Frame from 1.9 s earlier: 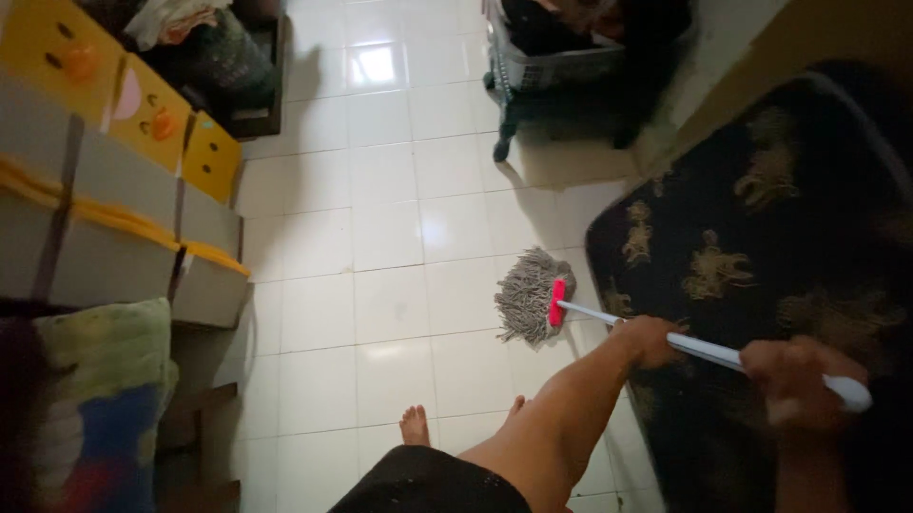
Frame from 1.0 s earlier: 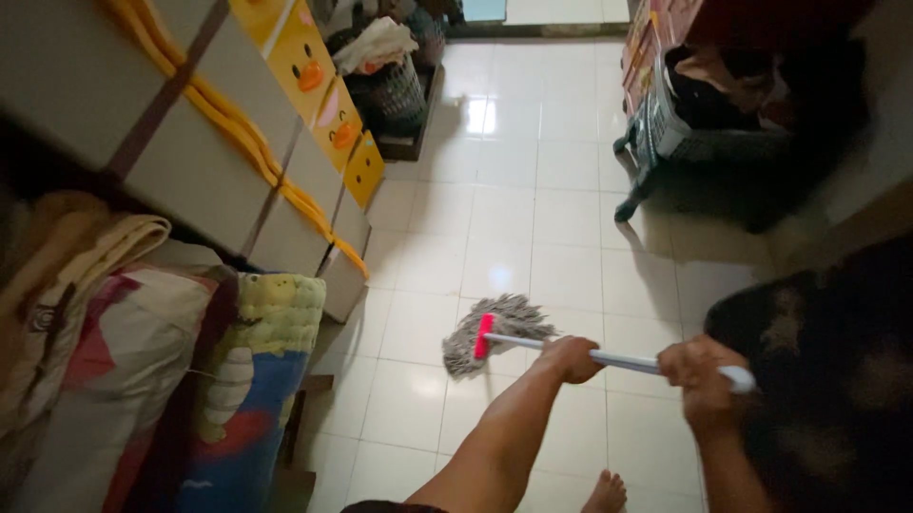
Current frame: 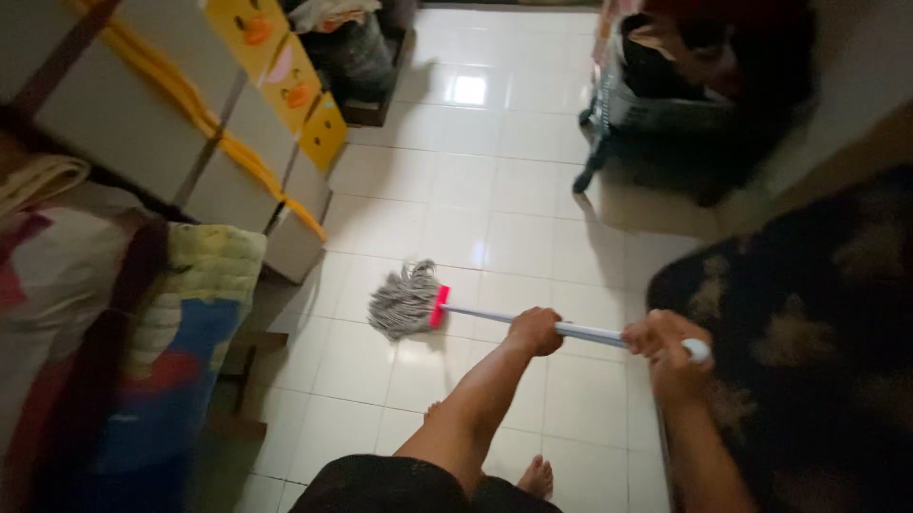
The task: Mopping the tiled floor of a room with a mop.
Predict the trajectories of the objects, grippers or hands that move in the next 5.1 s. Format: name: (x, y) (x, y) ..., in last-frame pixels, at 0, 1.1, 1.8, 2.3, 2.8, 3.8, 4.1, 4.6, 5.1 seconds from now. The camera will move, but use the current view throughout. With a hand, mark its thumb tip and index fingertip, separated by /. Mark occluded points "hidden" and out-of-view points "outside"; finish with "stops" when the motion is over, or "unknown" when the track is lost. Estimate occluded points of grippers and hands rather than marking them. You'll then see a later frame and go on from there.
string mop with pink clamp and pale handle: (496, 316) (651, 390) (398, 329) (377, 340) (627, 399) (652, 431) (515, 398) (325, 400) (448, 442)
left hand: (557, 332)/(560, 332) (723, 432)/(711, 420) (470, 352)/(471, 346) (442, 352)/(445, 346) (700, 409)/(688, 416) (737, 500)/(732, 489) (583, 430)/(579, 424) (393, 402)/(398, 392) (520, 450)/(521, 441)
right hand: (653, 318)/(646, 344) (884, 454)/(870, 500) (546, 347)/(542, 373) (498, 352)/(494, 381) (833, 433)/(841, 483) outside (705, 471)/(705, 498) (443, 418)/(443, 444) (628, 506)/outside

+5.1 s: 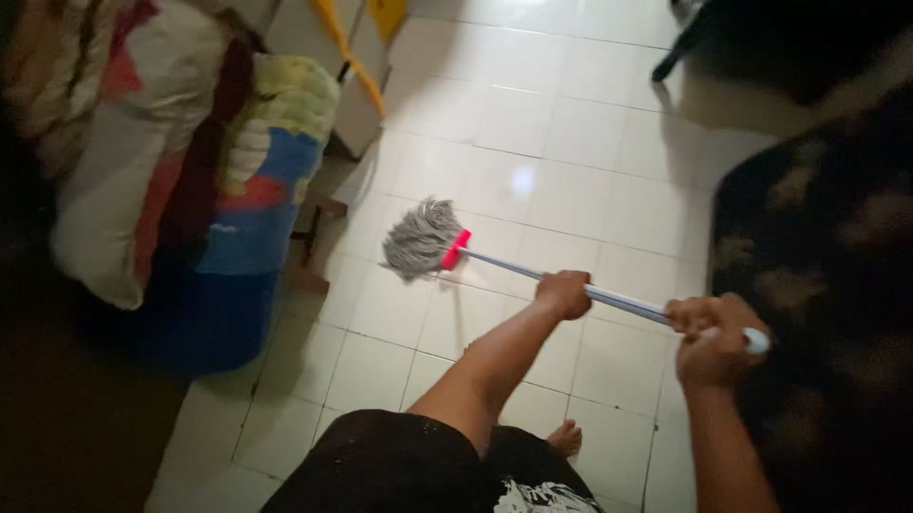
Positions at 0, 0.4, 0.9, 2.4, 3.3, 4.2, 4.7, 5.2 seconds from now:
string mop with pink clamp and pale handle: (524, 271) (724, 381) (850, 471) (376, 325) (774, 488) (586, 447) (365, 415) (344, 424)
left hand: (583, 297)/(584, 292) (774, 428)/(769, 416) outside (439, 341)/(440, 326) outside (663, 508)/(660, 491) (442, 424)/(444, 410) (414, 413)/(419, 404)
right hand: (712, 301)/(704, 327) outside outside (495, 371)/(493, 396) outside outside (509, 493)/outside (459, 500)/outside

